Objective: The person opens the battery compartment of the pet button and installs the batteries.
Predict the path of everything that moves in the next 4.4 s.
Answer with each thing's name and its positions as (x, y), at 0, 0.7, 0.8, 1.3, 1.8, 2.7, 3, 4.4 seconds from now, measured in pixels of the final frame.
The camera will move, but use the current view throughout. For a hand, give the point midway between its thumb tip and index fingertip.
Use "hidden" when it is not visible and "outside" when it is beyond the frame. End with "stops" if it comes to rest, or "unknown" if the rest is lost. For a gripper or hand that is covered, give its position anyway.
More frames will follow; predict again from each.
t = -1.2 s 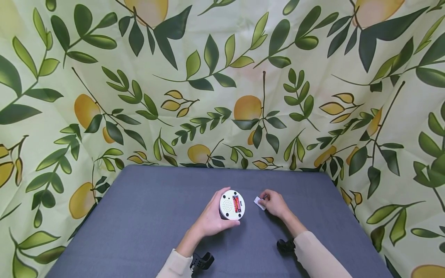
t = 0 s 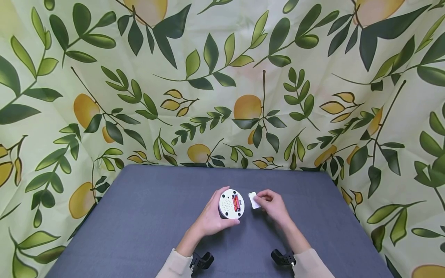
small white battery cover: (254, 200) (248, 199) (247, 199) (240, 202) (238, 203) stops
right hand: (258, 199) (252, 198) (251, 199) (245, 202) (242, 203) (243, 202) (241, 203) (241, 205)

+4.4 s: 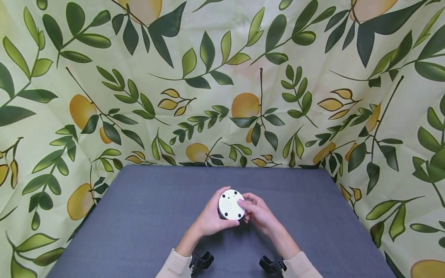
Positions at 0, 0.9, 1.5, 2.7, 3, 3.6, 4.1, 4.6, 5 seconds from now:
round green and white pet button: (232, 205) (233, 207) (237, 206) (236, 205) (236, 205) (238, 208) (240, 205) (239, 203) (239, 198)

